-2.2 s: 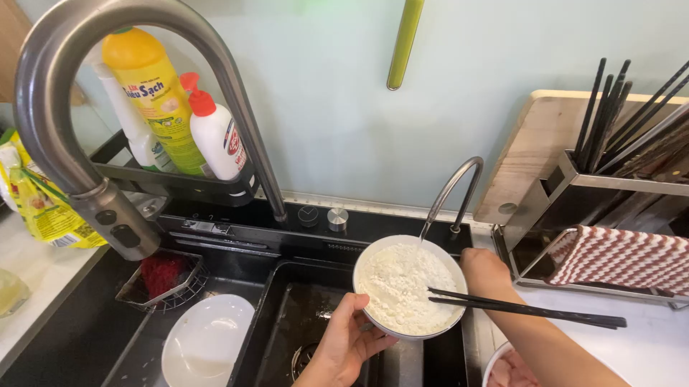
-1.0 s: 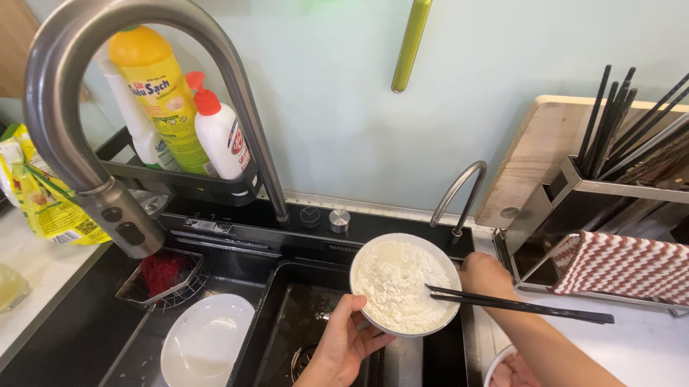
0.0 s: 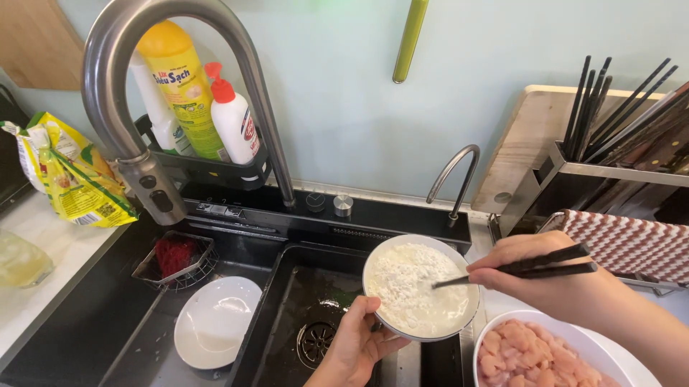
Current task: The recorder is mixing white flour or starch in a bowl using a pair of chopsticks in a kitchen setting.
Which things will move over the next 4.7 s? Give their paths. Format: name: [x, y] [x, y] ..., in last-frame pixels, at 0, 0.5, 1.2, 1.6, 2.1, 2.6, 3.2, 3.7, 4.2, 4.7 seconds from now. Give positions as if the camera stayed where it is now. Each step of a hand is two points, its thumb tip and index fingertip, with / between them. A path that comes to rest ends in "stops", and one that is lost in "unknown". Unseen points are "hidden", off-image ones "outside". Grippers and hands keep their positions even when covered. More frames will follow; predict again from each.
black chopstick: [511, 267] [485, 253] [519, 242] [508, 258] [485, 257] [502, 274] [525, 273] [502, 258] [495, 279] [495, 286]
black chopstick: [515, 276] [492, 264] [530, 257] [518, 270] [497, 268] [515, 286] [541, 283] [514, 269] [509, 290] [510, 296]
left hand: [374, 296]/[389, 297] [381, 303]/[395, 298] [379, 297]/[388, 298] [375, 296]/[390, 299] [385, 298]/[395, 298] [380, 295]/[392, 297] [373, 293]/[388, 294] [384, 298]/[396, 298] stops
right hand: [476, 282]/[473, 272] [452, 267]/[451, 256] [486, 244]/[502, 250] [473, 263]/[497, 267] [461, 260]/[471, 264] [476, 274]/[489, 282] [494, 270]/[510, 280] [477, 259]/[486, 264] [470, 276]/[480, 285] [466, 291]/[478, 292]

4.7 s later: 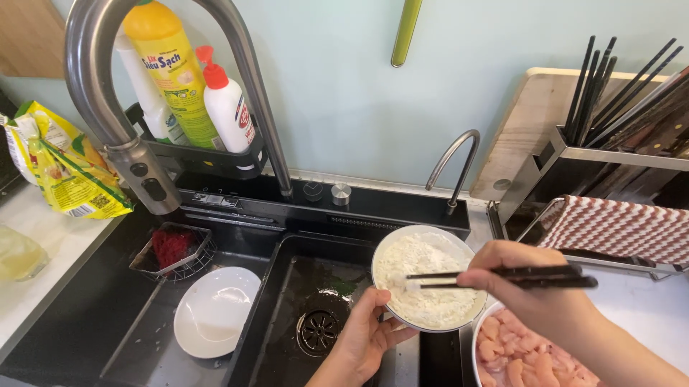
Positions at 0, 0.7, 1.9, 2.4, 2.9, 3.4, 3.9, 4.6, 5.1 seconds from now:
white bowl of flour: [428, 277] [426, 279] [419, 277] [422, 276] [411, 274] [415, 278] [409, 271] stops
black chopstick: [493, 273] [491, 271] [518, 244] [517, 268] [503, 260] [472, 259] [486, 282] [494, 299] [516, 301]
black chopstick: [508, 284] [505, 282] [529, 255] [532, 281] [514, 270] [484, 267] [498, 294] [509, 313] [531, 314]
left hand: [385, 290]/[397, 286] [382, 291]/[397, 288] [375, 289]/[389, 287] [380, 286]/[392, 287] [369, 289]/[385, 288] [374, 291]/[383, 290] [371, 284]/[382, 285] [373, 283]/[389, 287] [367, 280]/[383, 284]
right hand: [464, 279]/[476, 280] [466, 277]/[475, 278] [493, 243]/[502, 249] [491, 270]/[495, 272] [484, 257]/[488, 265] [450, 262]/[455, 266] [459, 277]/[466, 289] [462, 306]/[470, 304] [481, 313]/[486, 306]

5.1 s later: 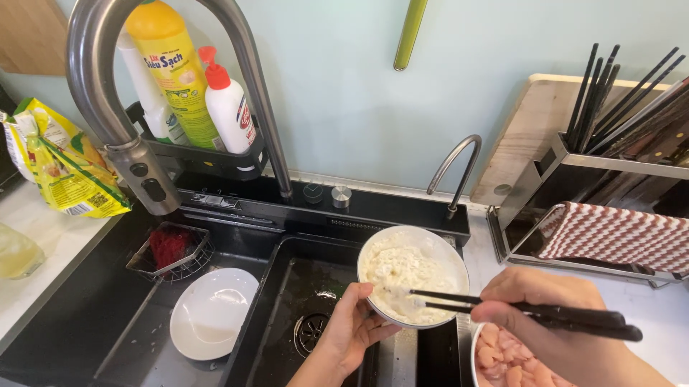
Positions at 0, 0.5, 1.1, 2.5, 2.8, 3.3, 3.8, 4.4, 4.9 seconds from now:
white bowl of flour: [413, 276] [411, 281] [395, 272] [395, 265] [390, 260] [395, 253] [428, 211] [418, 219] [406, 244]
black chopstick: [517, 306] [529, 295] [474, 271] [479, 297] [476, 304] [524, 243] stops
black chopstick: [532, 319] [544, 306] [483, 280] [489, 308] [480, 310] [516, 260] stops
left hand: [367, 282]/[383, 287] [360, 281]/[381, 288] [358, 286]/[369, 289] [357, 282]/[370, 287] [350, 276]/[362, 282] [349, 270]/[367, 275] [378, 239]/[396, 249] [374, 245]/[387, 255] [364, 270]/[380, 273]
right hand: [482, 317]/[488, 310] [502, 306]/[507, 301] [451, 270]/[463, 277] [457, 299]/[462, 301] [454, 326]/[456, 308] [451, 246]/[464, 258] [457, 249]/[465, 252] [448, 251]/[458, 250] [451, 258]/[465, 261]

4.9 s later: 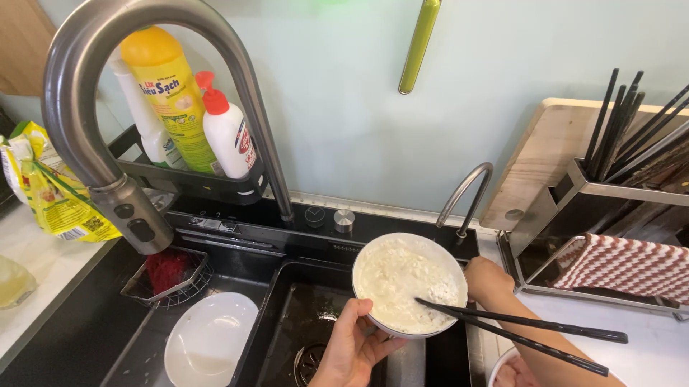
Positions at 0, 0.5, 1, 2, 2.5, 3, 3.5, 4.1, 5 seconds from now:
white bowl of flour: [409, 285] [443, 314] [685, 373] [638, 342] outside stops
black chopstick: [521, 319] [586, 384] outside outside outside outside [648, 333] outside outside
black chopstick: [512, 336] [571, 383] outside outside outside outside outside outside outside
left hand: [365, 299]/[382, 300] [377, 307]/[397, 306] [485, 326]/[496, 319] [526, 347]/[530, 333] [591, 338]/[569, 270] [602, 308]/[571, 348] [567, 285]/[545, 316] [597, 292]/[564, 320] [603, 288]/[576, 320]
right hand: [457, 281]/[470, 283] [512, 357]/[504, 326] [683, 255]/[662, 275] [642, 316]/[650, 312] [626, 336]/[654, 330] [635, 332]/[636, 337] [667, 332]/[662, 356] [678, 318]/[658, 322] [687, 322]/[664, 340]

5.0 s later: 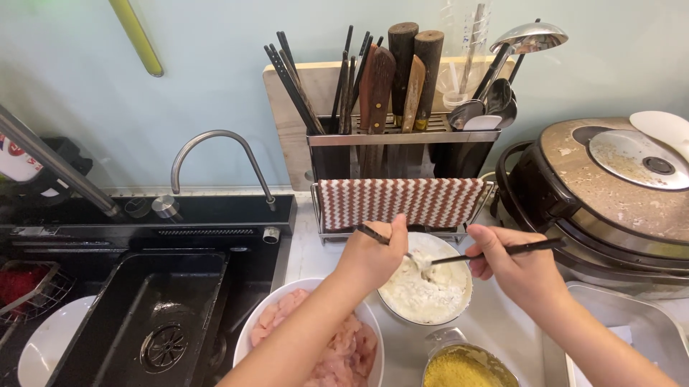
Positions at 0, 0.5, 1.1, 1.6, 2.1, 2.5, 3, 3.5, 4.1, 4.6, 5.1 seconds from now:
black chopstick: [382, 240] [357, 266] [391, 253] [368, 269] [391, 262] [390, 254] [373, 294] [392, 269] [379, 293] [365, 314] [395, 257]
black chopstick: [497, 253] [517, 291] [490, 255] [527, 300] [490, 268] [505, 273] [534, 302] [498, 267] [491, 318] [533, 294] [489, 255]
left hand: [404, 219]/[393, 252] [374, 243]/[364, 274] [404, 228]/[398, 261] [385, 248]/[376, 280] [404, 235]/[408, 269] [407, 233]/[394, 272] [392, 269]/[380, 303] [410, 247]/[401, 279] [410, 263]/[404, 301] [393, 284]/[375, 318] [413, 240]/[400, 272]
right hand: [476, 234]/[470, 253] [486, 268]/[492, 288] [475, 235]/[467, 247] [495, 273]/[498, 298] [474, 249]/[465, 259] [483, 249]/[478, 275] [500, 278]/[502, 302] [475, 249]/[472, 268] [456, 297]/[461, 314] [504, 277]/[501, 292] [464, 238]/[460, 253]

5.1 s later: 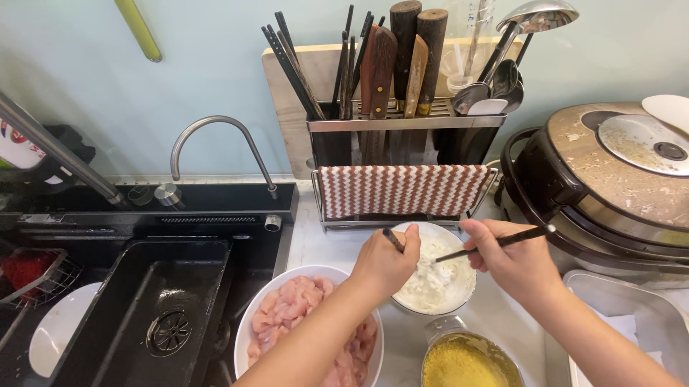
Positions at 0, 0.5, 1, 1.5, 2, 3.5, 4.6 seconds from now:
black chopstick: [398, 245] [366, 235] [396, 247] [359, 251] [375, 225] [362, 231] [396, 251]
black chopstick: [494, 244] [516, 243] [492, 260] [519, 260] [529, 242] [516, 231] [496, 253]
left hand: [417, 229]/[403, 261] [382, 214]/[375, 243] [414, 222]/[409, 254] [376, 228]/[370, 260] [389, 212]/[388, 247] [374, 211]/[373, 241] [416, 235]/[403, 258]
right hand: [469, 226]/[464, 242] [496, 223]/[494, 246] [472, 239]/[465, 257] [497, 239]/[491, 255] [504, 218]/[501, 245] [499, 206]/[495, 232] [478, 234]/[470, 241]

